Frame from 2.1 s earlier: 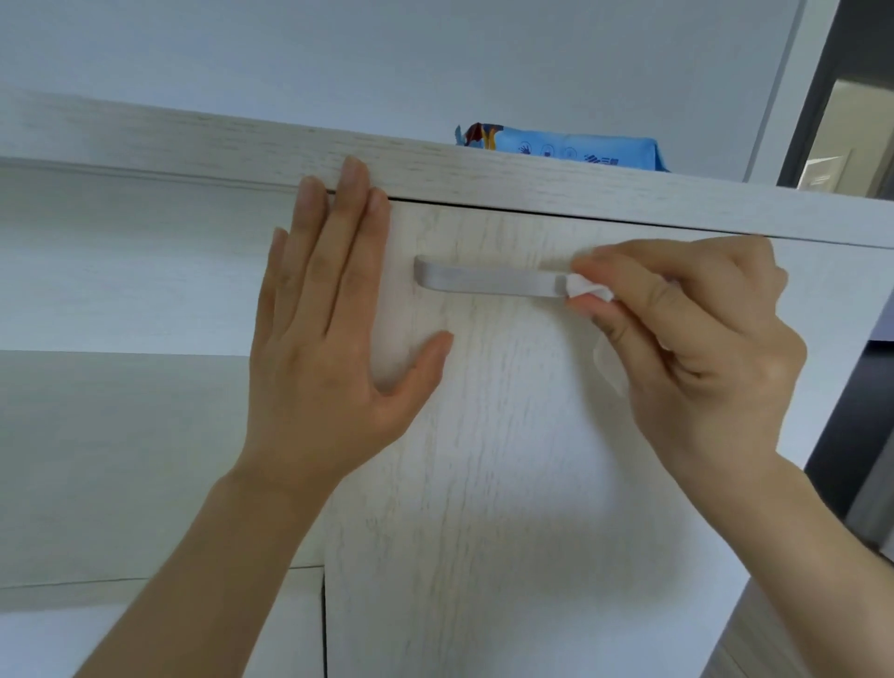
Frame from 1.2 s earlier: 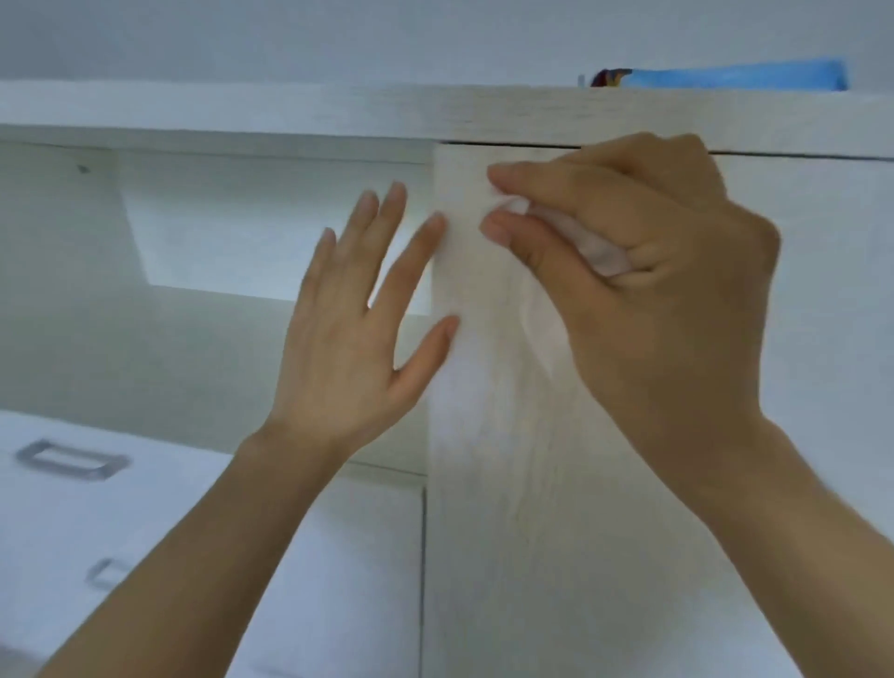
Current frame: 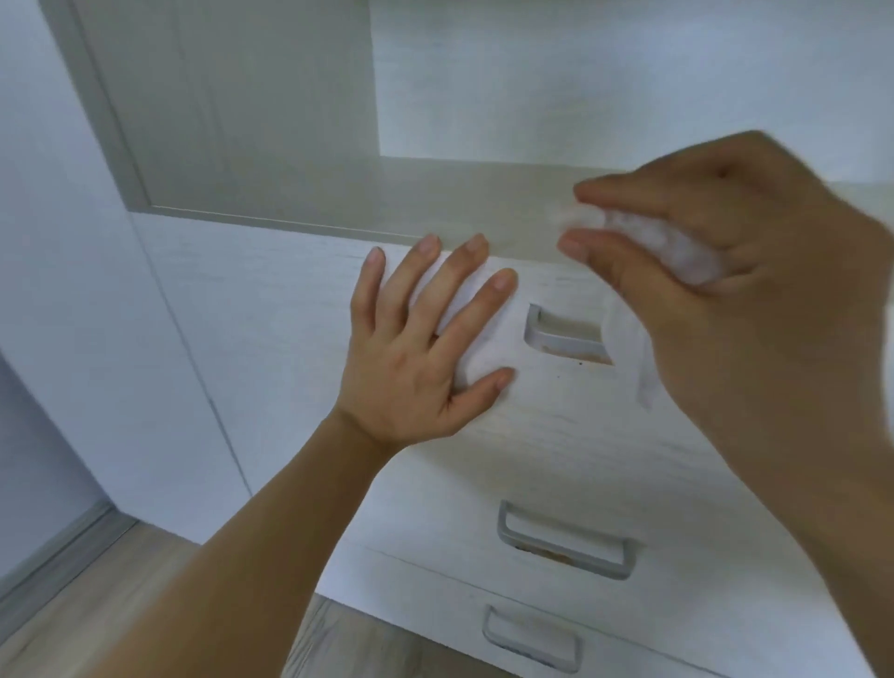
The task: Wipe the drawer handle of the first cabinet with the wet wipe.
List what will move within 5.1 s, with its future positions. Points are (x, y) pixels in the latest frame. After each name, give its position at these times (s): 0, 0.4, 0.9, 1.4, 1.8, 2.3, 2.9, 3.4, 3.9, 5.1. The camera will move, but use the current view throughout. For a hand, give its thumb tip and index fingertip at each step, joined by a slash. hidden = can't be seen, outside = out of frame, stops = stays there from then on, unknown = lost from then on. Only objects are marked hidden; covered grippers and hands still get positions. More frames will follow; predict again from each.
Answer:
white wet wipe: (664, 249) (847, 245) (847, 393) (809, 406) (839, 421) (830, 431) (816, 443) (822, 434) (793, 412) hidden
left hand: (511, 347)/(498, 253) (523, 350)/(504, 251) (541, 363)/(501, 268) (555, 375)/(504, 270) (556, 366)/(503, 267) (559, 360)/(503, 264) stops
right hand: (575, 220)/(572, 193) (748, 209)/(793, 132) (753, 356)/(759, 320) (719, 357)/(729, 327) (743, 373)/(804, 325) (745, 377)/(797, 327) (736, 373)/(746, 343) (729, 374)/(766, 340) (717, 360)/(725, 333) unknown

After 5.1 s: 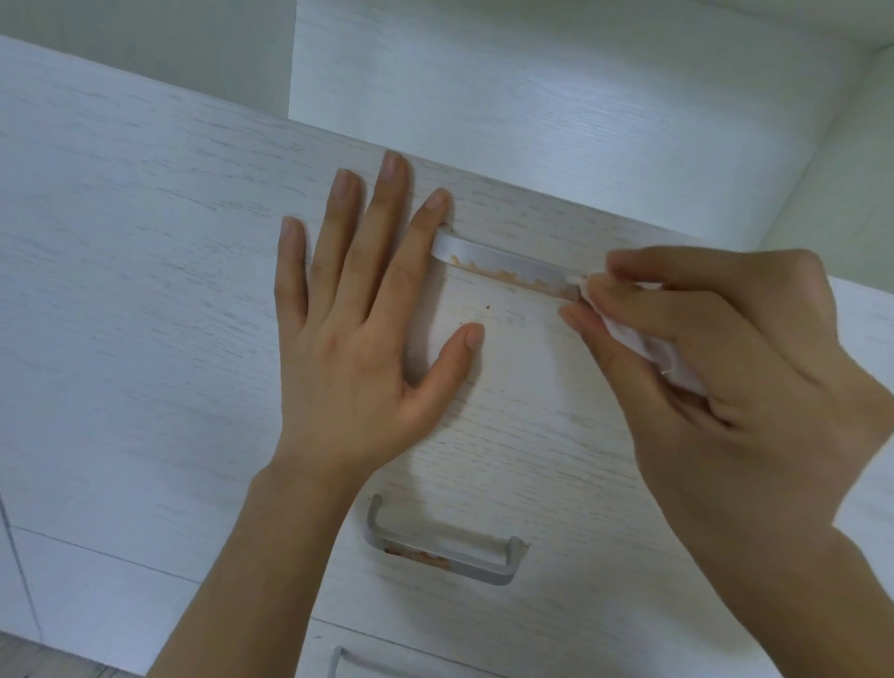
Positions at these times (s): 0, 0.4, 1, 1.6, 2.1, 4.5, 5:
white wet wipe: hidden hidden hidden (632, 340) (614, 334) hidden hidden

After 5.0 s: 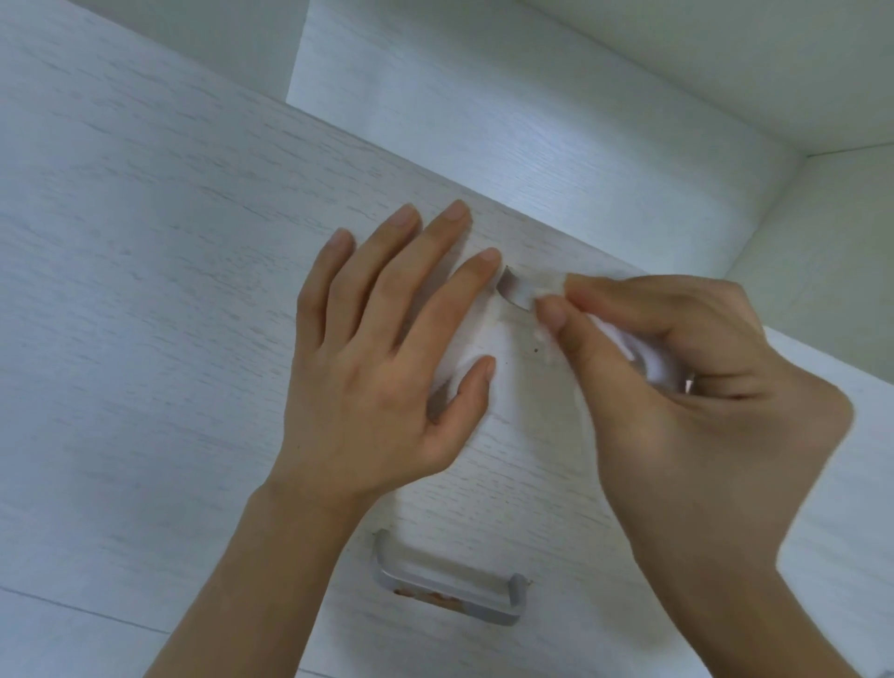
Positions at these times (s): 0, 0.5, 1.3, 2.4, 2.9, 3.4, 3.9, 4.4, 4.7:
white wet wipe: hidden (615, 334) (624, 352) (685, 398) (724, 417) (662, 554) (725, 415) (688, 492) outside
left hand: (486, 331)/(475, 241) (482, 335)/(472, 242) (463, 330)/(445, 232) (475, 343)/(455, 241) (494, 353)/(480, 246) (362, 530)/(348, 431) (363, 536)/(347, 426) (367, 561)/(356, 450) (346, 578)/(340, 475)

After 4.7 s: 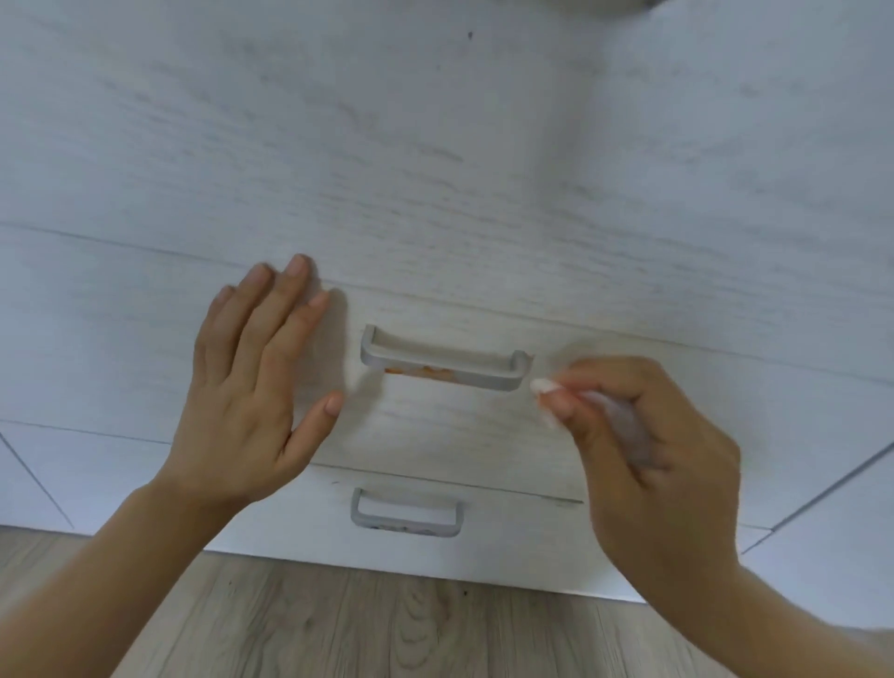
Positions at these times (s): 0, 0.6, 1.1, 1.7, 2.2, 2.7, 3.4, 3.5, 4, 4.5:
white wet wipe: (622, 424) (584, 398) (577, 410) (516, 386) (533, 387) (498, 385) (476, 378) (475, 375) (467, 374) (467, 378)
left hand: (339, 367)/(311, 276) (353, 372)/(336, 284) (357, 370)/(335, 288) (357, 364)/(322, 286) (366, 368)/(329, 289) (368, 368)/(332, 291) (366, 366)/(331, 288) (368, 366)/(332, 288) (370, 366)/(332, 289) (375, 373)/(332, 290)
right hand: (551, 386)/(556, 378) (532, 356)/(532, 349) (540, 371)/(532, 347) (521, 379)/(530, 358) (527, 379)/(535, 366) (499, 374)/(501, 364) (484, 372)/(483, 355) (478, 370)/(480, 354) (478, 368)/(478, 352) (469, 374)/(470, 357)

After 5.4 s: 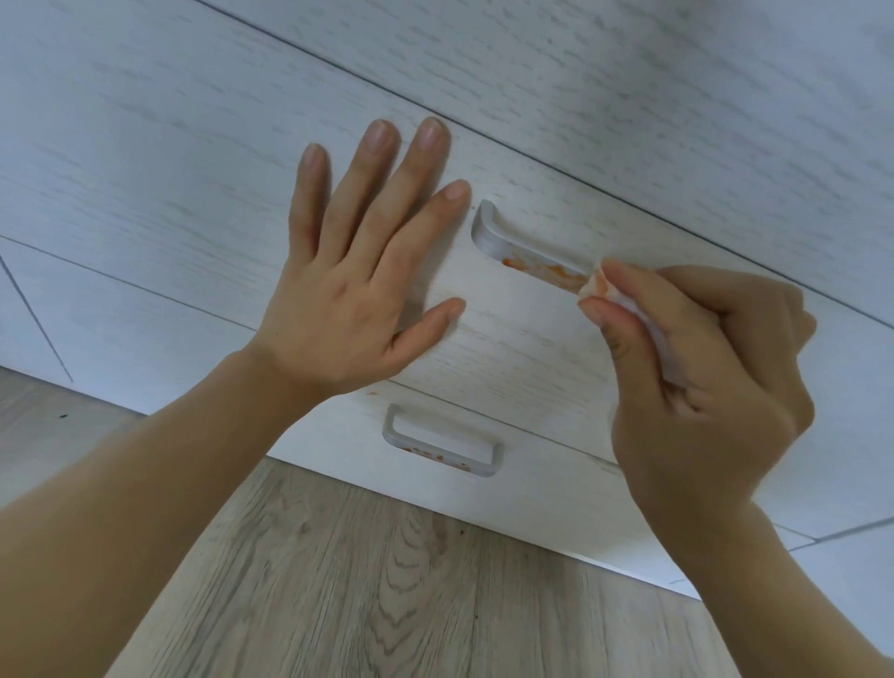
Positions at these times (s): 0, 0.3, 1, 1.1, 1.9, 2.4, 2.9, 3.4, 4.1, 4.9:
white wet wipe: (636, 315) (633, 318) (636, 326) (642, 327) (631, 325) (634, 315) (617, 308) (598, 303) (605, 310) (593, 299)
left hand: (458, 274)/(445, 148) (458, 283)/(438, 173) (459, 282)/(438, 172) (460, 283)/(438, 173) (461, 285)/(437, 186) (463, 291)/(440, 192) (463, 296)/(442, 194) stops
right hand: (604, 286)/(624, 264) (605, 288)/(618, 263) (582, 284)/(614, 255) (578, 282)/(609, 253) (565, 279)/(590, 255) (576, 277)/(603, 246) (571, 279)/(602, 243) (560, 267)/(583, 233) (553, 267)/(579, 232) (549, 265)/(570, 229)

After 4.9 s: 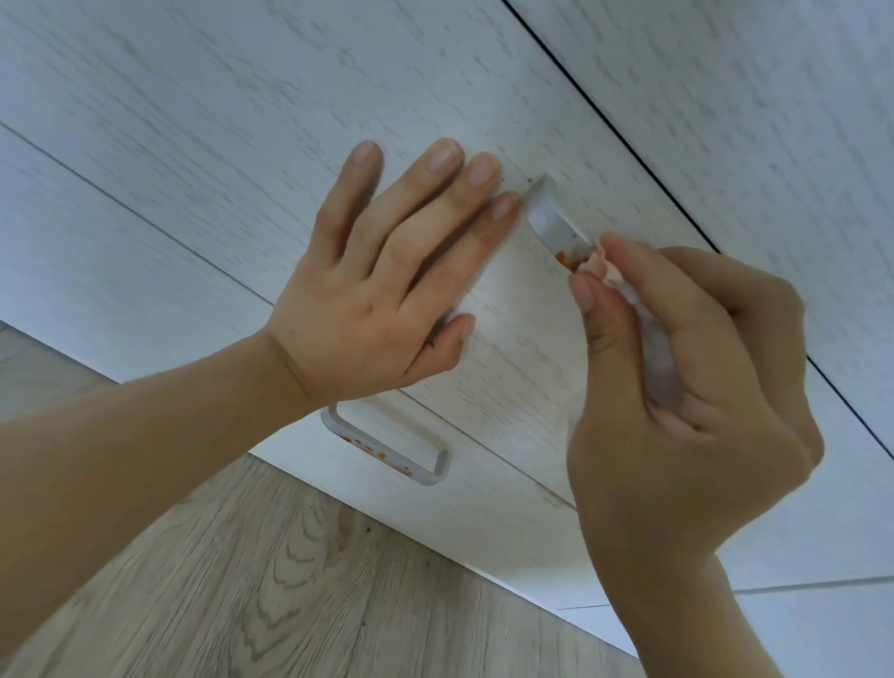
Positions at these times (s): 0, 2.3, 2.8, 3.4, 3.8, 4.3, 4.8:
white wet wipe: (647, 328) hidden hidden (585, 262) (605, 229) (579, 247) (596, 316)

